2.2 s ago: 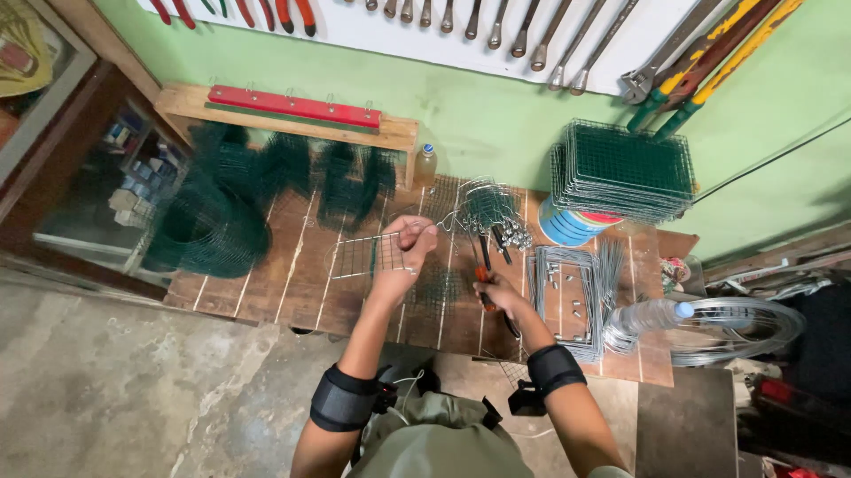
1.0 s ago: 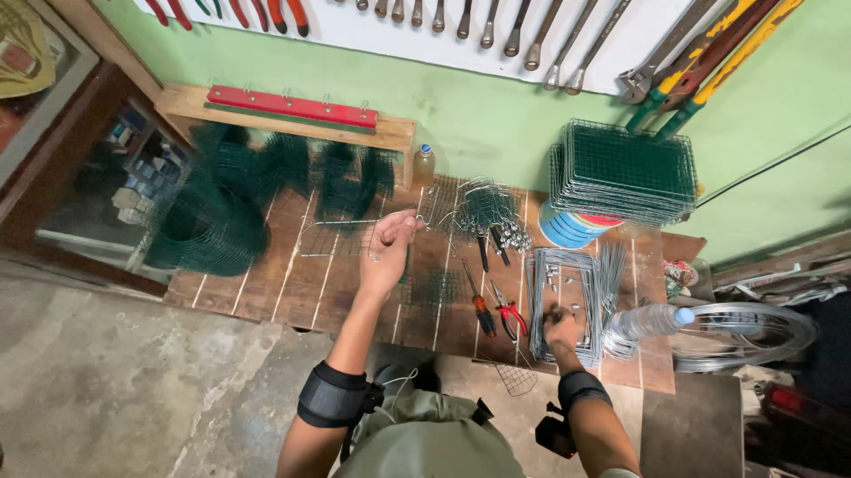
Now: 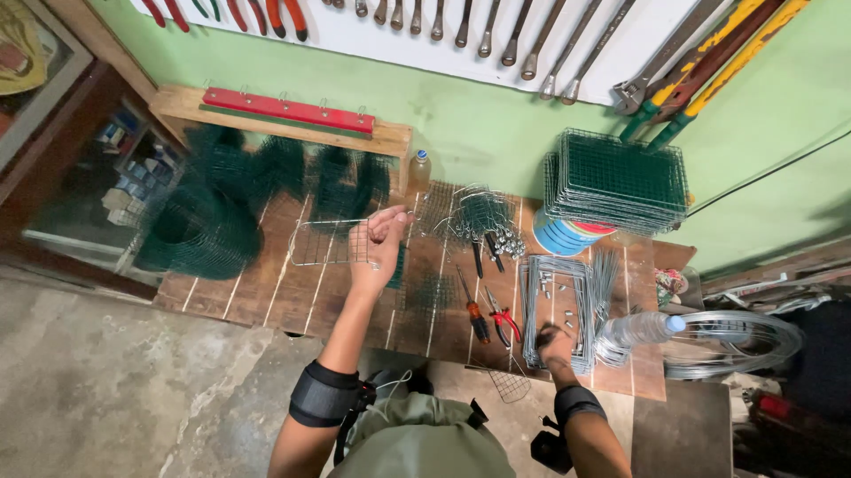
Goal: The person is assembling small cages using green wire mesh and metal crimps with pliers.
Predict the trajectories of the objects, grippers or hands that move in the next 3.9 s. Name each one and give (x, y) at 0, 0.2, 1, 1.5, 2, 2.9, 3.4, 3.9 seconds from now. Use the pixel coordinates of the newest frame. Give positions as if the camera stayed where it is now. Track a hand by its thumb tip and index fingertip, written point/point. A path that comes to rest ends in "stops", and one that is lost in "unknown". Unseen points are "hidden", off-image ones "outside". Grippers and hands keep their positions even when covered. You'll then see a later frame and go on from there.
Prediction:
wire mesh cage door with bent frame: (336, 242) (337, 244) (334, 246) (345, 240) (342, 250) (342, 265) (347, 266) (384, 291)
small metal coil spring: hidden hidden hidden (583, 193) (584, 171) (462, 200) (451, 198) (440, 207)
left hand: (402, 217)/(405, 209) (402, 218)/(404, 211) (398, 221)/(401, 213) (417, 224)/(419, 214) (414, 229)/(417, 219) (413, 231)/(414, 220) (415, 230)/(419, 219) (417, 222)/(421, 211)
right hand: (542, 343)/(540, 334) (544, 340)/(551, 330) (557, 337)/(562, 335) (582, 202)/(589, 185) (604, 182)/(615, 156) (465, 207)/(460, 196) (461, 202)/(458, 191) (458, 194)/(455, 183)

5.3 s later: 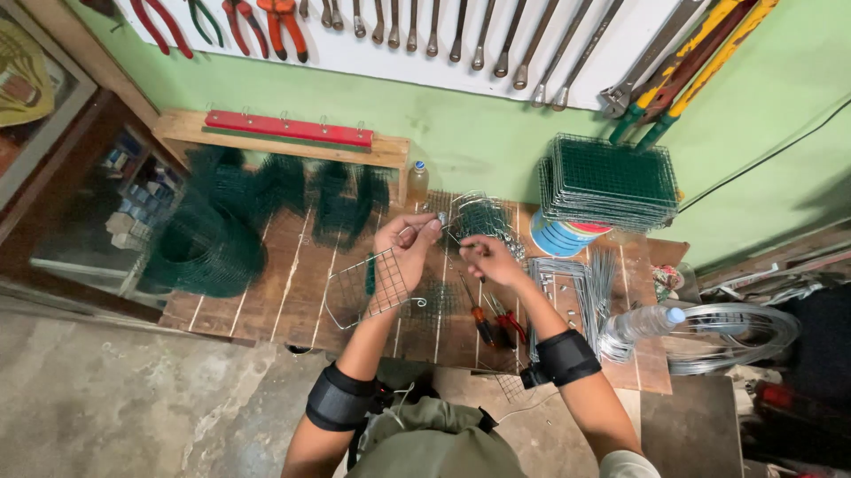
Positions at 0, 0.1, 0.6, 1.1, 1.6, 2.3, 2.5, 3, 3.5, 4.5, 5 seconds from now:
red-handled needle-nose pliers: (507, 321) (507, 321) (507, 321) (504, 320) (504, 319) (502, 268) (496, 256) (455, 245) (450, 236) (450, 246) (459, 246)
left hand: (435, 225)/(434, 217) (433, 223)/(431, 217) (437, 226)/(436, 203) (433, 227)/(434, 208) (430, 228)/(434, 211) (435, 236)/(433, 229) (432, 233)/(422, 236) (438, 231)/(436, 221) stops
right hand: (463, 253)/(460, 246) (463, 288)/(470, 279) (470, 336)/(483, 312) (495, 333)/(507, 307) (498, 335)/(509, 308) (497, 271)/(501, 268) (485, 253)/(483, 253) (452, 244)/(453, 237) (456, 240)/(455, 234) (456, 239)/(461, 237) (456, 234)/(463, 231)

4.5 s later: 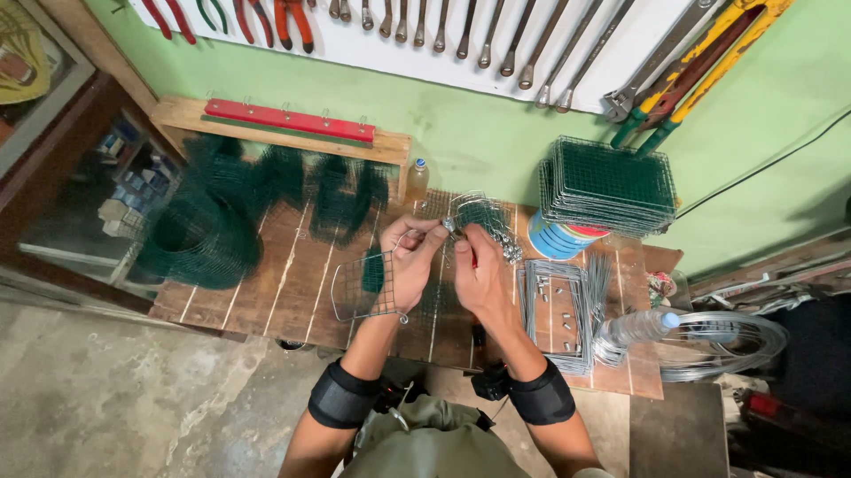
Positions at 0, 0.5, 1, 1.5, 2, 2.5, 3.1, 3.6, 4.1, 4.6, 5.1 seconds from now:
wire mesh cage door with bent frame: (370, 284) (370, 276) (381, 278) (387, 281) (386, 283) (387, 287) (392, 294) (392, 297) (390, 294) (390, 291) (397, 285)
red-handled needle-nose pliers: (467, 246) (470, 242) (487, 219) (491, 226) (489, 230) (487, 237) (482, 246) (485, 254) (484, 255) (488, 255) (489, 244)
small metal coil spring: (448, 224) (450, 221) (460, 207) (462, 212) (462, 215) (460, 214) (464, 224) (466, 230) (466, 232) (469, 233) (475, 216)
left hand: (444, 231)/(439, 225) (445, 227)/(440, 222) (454, 215)/(454, 199) (457, 220)/(457, 207) (456, 223)/(455, 214) (455, 223)/(453, 212) (459, 233)/(457, 224) (462, 238)/(461, 232) (461, 241)/(460, 234) (465, 243)/(463, 237) (469, 228)/(468, 219)
right hand: (460, 238)/(463, 237) (459, 233)/(466, 230) (466, 216)/(486, 215) (469, 227)/(477, 208) (465, 228)/(481, 219) (484, 237)/(478, 181) (476, 242)/(476, 206) (477, 251)/(470, 209) (473, 250)/(472, 224) (475, 250)/(480, 229) (475, 237)/(486, 216)

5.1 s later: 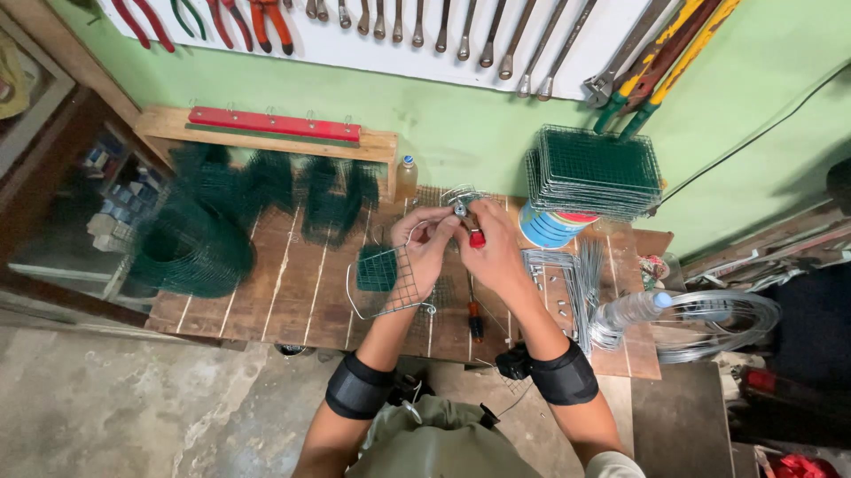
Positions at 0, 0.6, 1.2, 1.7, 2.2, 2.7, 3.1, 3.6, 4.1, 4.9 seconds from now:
wire mesh cage door with bent frame: (387, 281) (382, 277) (374, 272) (390, 280) (407, 254) (385, 256) (388, 257) (395, 278) (393, 269) (379, 279)
red-handled needle-nose pliers: (473, 234) (499, 265) (498, 310) (489, 308) stops
small metal coil spring: (460, 208) (447, 196) (427, 192) (434, 195) (396, 182) (362, 183) (359, 174) hidden hidden hidden
left hand: (455, 221)/(453, 212) (442, 204)/(444, 197) (429, 197)/(422, 181) (436, 199)/(431, 184) (383, 197)/(382, 177) (358, 189)/(363, 189) (352, 180)/(361, 187) (362, 179)/(374, 172) (359, 163)/(368, 154) (337, 168)/(347, 158)
right hand: (461, 229)/(470, 207) (488, 267)/(498, 255) (487, 322)/(500, 303) (459, 208)/(456, 182) (418, 172)/(414, 166) (370, 179)/(367, 169) (367, 173)/(367, 166) (445, 242)/(437, 232) (466, 319)/(471, 302) (486, 301)/(505, 300)

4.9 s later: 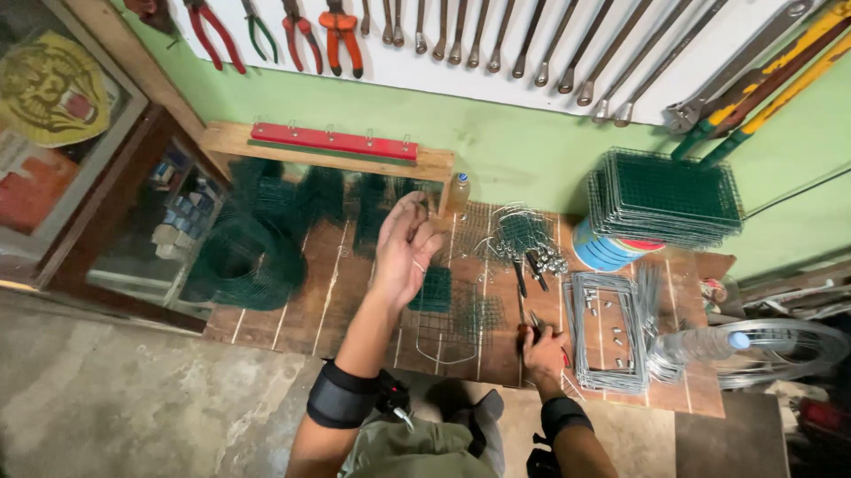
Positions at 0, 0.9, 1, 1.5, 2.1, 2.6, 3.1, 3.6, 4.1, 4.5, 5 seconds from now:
wire mesh cage door with bent frame: (448, 321) (452, 306) (455, 305) (437, 323) (426, 331) (445, 331) (452, 336) (449, 345) (445, 348) (448, 348) (463, 346)
orange and black screwdriver: (524, 331) (505, 331) (514, 317) (510, 247) (487, 251) (516, 241) (544, 252) (552, 256) (537, 251) (522, 268) (522, 262)
small metal coil spring: hidden hidden hidden hidden (415, 195) (430, 192) (455, 194) (469, 202) (452, 203) (443, 208) (442, 210)
left hand: (412, 206)/(421, 196) (408, 199)/(416, 186) (410, 197)/(419, 184) (409, 198)/(416, 184) (400, 204)/(412, 190) (419, 206)/(427, 194) (447, 210)/(451, 202) (457, 215)/(461, 208) (442, 218)/(449, 209) (432, 217)/(436, 213) (431, 221)/(435, 214)
right hand: (528, 328)/(546, 327) (505, 337)/(510, 330) (518, 325)/(518, 318) (533, 269)/(525, 235) (512, 279)/(507, 245) (531, 267)/(531, 234) (556, 259)/(519, 233) (562, 260)/(523, 234) (543, 260)/(514, 231) (531, 273)/(502, 233) (520, 262)/(499, 232)

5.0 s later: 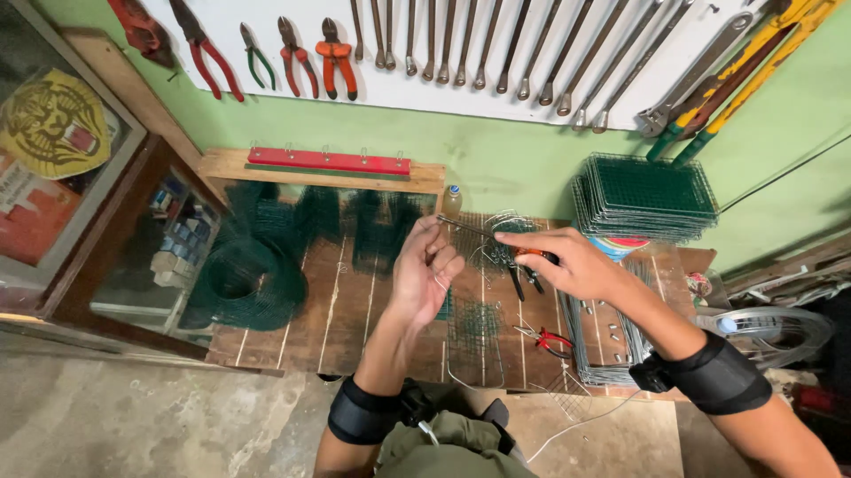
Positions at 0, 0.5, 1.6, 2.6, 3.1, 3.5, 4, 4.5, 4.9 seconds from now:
wire mesh cage door with bent frame: (473, 345) (454, 349) (467, 344) (480, 337) (482, 340) (486, 338) (499, 337) (496, 332) (500, 321)
orange and black screwdriver: (524, 255) (509, 265) (509, 276) (511, 267) (512, 273) (520, 266) (535, 265) (527, 260) (512, 244)
small metal coil spring: (443, 218) (434, 214) (440, 225) (438, 228) (443, 229) (446, 225) (462, 228) (454, 227) (447, 226)
left hand: (433, 228)/(436, 221) (428, 222)/(425, 233) (426, 226)/(438, 232) (431, 228)/(433, 241) (436, 228)/(437, 241) (434, 226)/(445, 229) (451, 239)/(460, 224) (445, 238)/(451, 226) (443, 236)/(446, 224)
right hand: (521, 260)/(498, 233) (507, 275)/(482, 239) (511, 278)/(483, 250) (508, 275)/(485, 245) (511, 281)/(484, 247) (521, 276)/(493, 244) (539, 277)/(511, 246) (527, 272)/(501, 242) (512, 255)/(493, 235)

